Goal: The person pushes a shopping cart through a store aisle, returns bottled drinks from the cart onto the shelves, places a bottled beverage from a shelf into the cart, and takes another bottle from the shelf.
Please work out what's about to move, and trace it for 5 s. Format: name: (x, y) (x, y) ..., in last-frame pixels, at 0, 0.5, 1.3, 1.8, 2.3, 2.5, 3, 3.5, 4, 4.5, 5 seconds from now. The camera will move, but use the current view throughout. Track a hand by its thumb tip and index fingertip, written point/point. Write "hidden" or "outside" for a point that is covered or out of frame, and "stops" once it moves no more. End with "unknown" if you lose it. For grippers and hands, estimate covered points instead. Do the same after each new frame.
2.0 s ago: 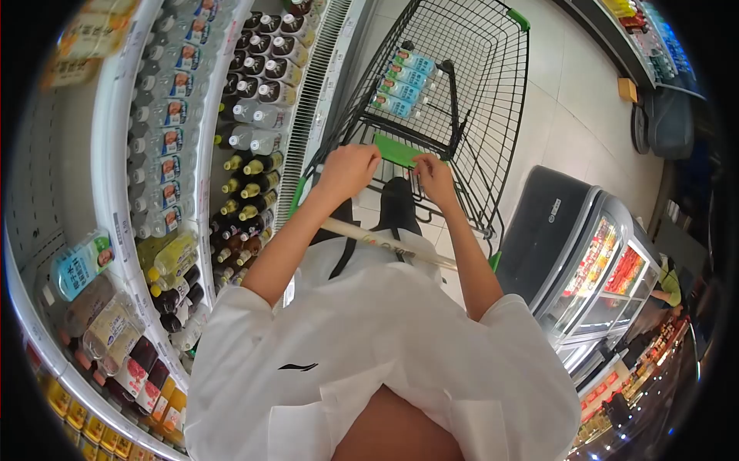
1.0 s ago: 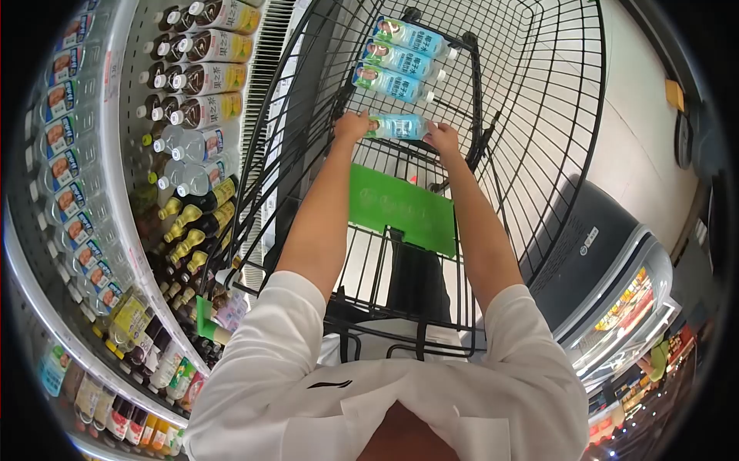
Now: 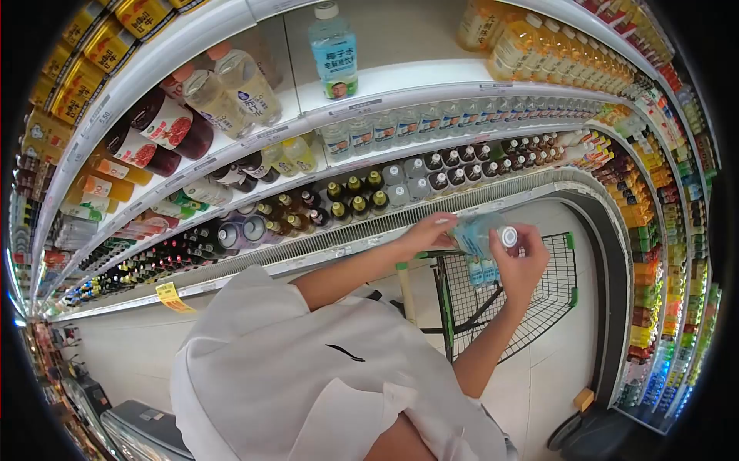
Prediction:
blue-label coconut water bottle: (483, 235) (363, 56) (382, 45) (380, 51) (375, 51) (372, 49) (367, 51) (365, 51) stops
left hand: (453, 222)/(457, 221) (320, 107)/(299, 92) (342, 85)/(315, 57) (334, 89)/(308, 62) stops
right hand: (493, 235)/(508, 231) (358, 55)/(368, 36) (379, 17)/(385, 23) (379, 30)/(378, 34) (373, 30)/(376, 36) (369, 27)/(373, 34) (365, 28)/(371, 32) (364, 27)/(370, 30) (363, 26)/(371, 31) (359, 24)/(365, 28) (360, 24)/(364, 28)

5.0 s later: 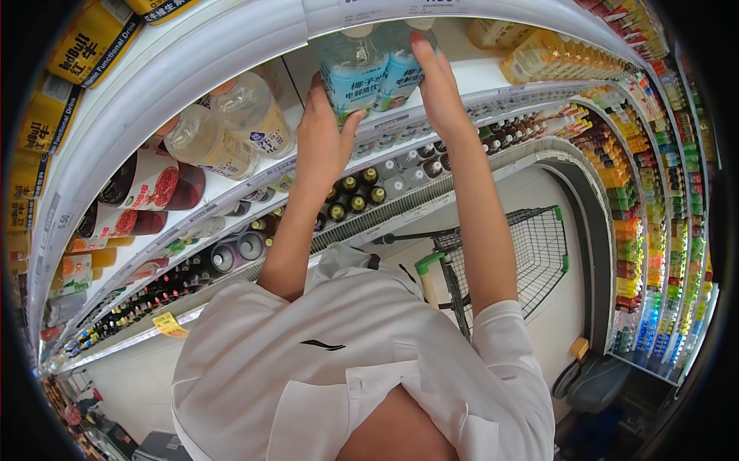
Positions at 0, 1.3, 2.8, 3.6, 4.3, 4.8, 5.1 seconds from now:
black wire shopping cart with green trim: (464, 267) (464, 267) (536, 314) (575, 299) (612, 265) (625, 263) (632, 265)
left hand: (360, 113)/(324, 74) (375, 152)/(319, 99) (463, 273)/(452, 276) (523, 262)/(516, 264) (580, 217)/(574, 216) (598, 228)/(593, 225) (608, 234)/(603, 233)
right hand: (418, 39)/(401, 34) (470, 109)/(474, 94) (485, 365)/(478, 369) (532, 346)/(525, 350) (569, 310)/(568, 318) (589, 304)/(587, 314) (598, 306)/(596, 315)

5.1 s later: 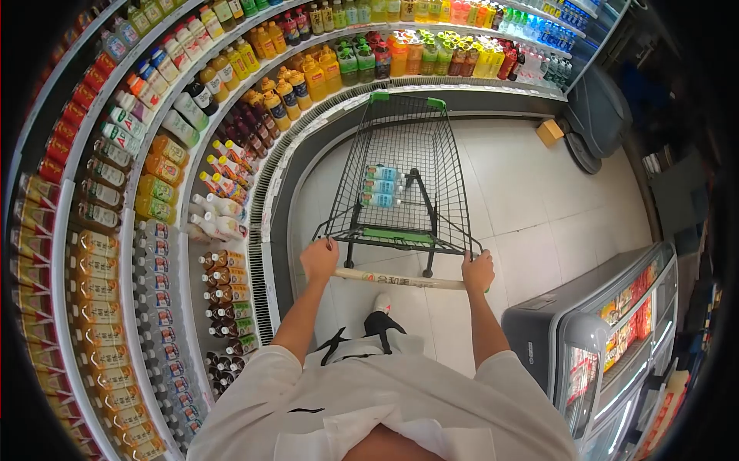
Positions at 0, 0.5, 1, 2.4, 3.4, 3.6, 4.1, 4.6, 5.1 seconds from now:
black wire shopping cart with green trim: (402, 187) (418, 139) (421, 102) (513, 76) (534, 66) (548, 72) (571, 80) (581, 81) (595, 91)
left hand: (332, 241)/(329, 251) (347, 175)/(343, 185) (357, 118)/(352, 125) (461, 63)/(454, 65) (502, 52)/(495, 52) (515, 56)/(508, 56) (540, 61)/(534, 61) (555, 62)/(550, 61) (576, 76)/(572, 74)
right hand: (468, 253)/(482, 258) (473, 211)/(486, 217) (460, 177)/(476, 191) (518, 130)/(526, 145) (532, 106)/(538, 121) (545, 111)/(551, 124) (567, 114)/(573, 126) (571, 106)/(575, 115) (588, 116)/(591, 124)

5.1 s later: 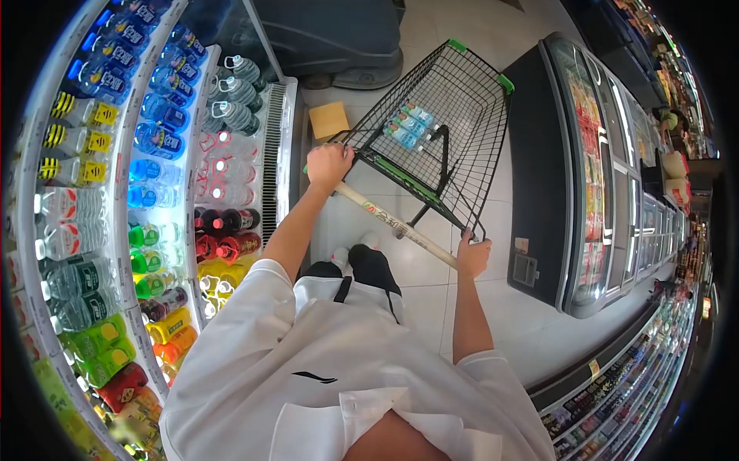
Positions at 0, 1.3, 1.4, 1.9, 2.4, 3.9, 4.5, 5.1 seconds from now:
black wire shopping cart with green trim: (425, 138) (536, 77) (538, 77) (544, 93) (556, 128) (544, 138) (541, 186) (553, 277)
left hand: (349, 147)/(339, 157) (482, 52)/(469, 55) (485, 49)/(472, 51) (497, 55)/(482, 54) (512, 72)/(498, 68) (524, 70)/(515, 64) (545, 96)/(536, 88) (586, 188)/(584, 180)
right hand: (467, 230)/(484, 243) (543, 153)/(548, 170) (542, 151)/(547, 168) (536, 165)/(538, 185) (525, 190)/(521, 211) (479, 156)/(470, 169) (471, 159)/(458, 169) (491, 231)/(479, 243)

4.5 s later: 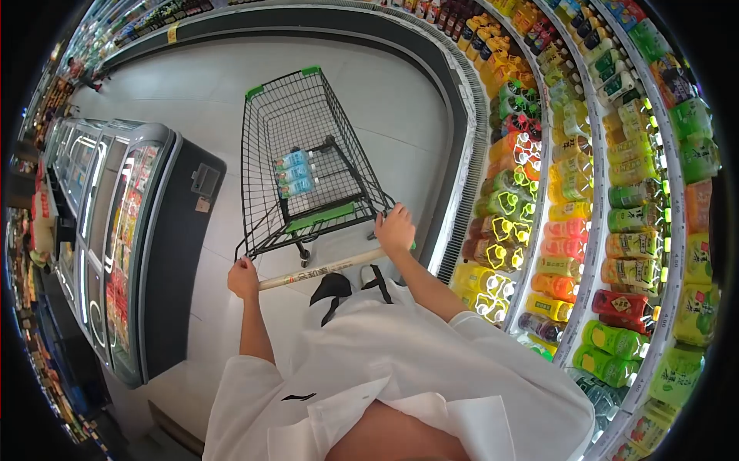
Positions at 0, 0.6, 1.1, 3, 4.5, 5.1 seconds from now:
black wire shopping cart with green trim: (312, 171) (333, 93) (342, 57) (297, 8) outside outside
left hand: (244, 257)/(247, 268) (240, 150)/(236, 159) (246, 82)/(236, 89) (341, 37)/(341, 42) outside/(283, 0) outside/(247, 3)
right hand: (381, 214)/(397, 210) (384, 157)/(403, 154) (366, 129)/(387, 114) (450, 58)/(451, 61) outside outside

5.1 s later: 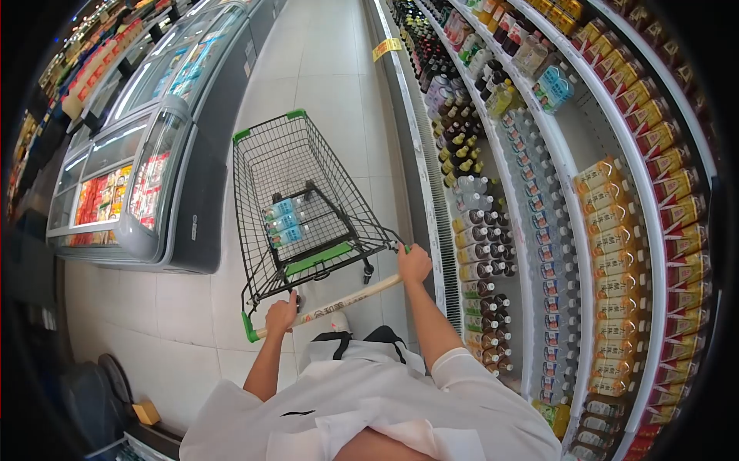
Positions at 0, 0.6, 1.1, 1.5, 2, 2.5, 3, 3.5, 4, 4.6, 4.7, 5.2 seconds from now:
black wire shopping cart with green trim: (303, 213) (332, 133) (341, 85) (335, 54) (344, 31) (351, 15) (341, 3) outside outside outside outside outside
left hand: (296, 294)/(293, 317) (312, 205)/(303, 231) (313, 135)/(304, 155) (309, 87)/(296, 103) (321, 58)/(308, 68) (331, 34)/(323, 43) (323, 20)/(316, 26) (319, 7)/(312, 13) outside/(313, 3) outside outside outside
right hand: (402, 245)/(410, 253) (409, 171)/(415, 178) (402, 119)/(407, 123) (389, 84)/(394, 90) (393, 51)/(394, 59) (393, 31)/(395, 37) (379, 15)/(381, 20) (369, 4)/(371, 8) outside/(367, 0) outside outside outside

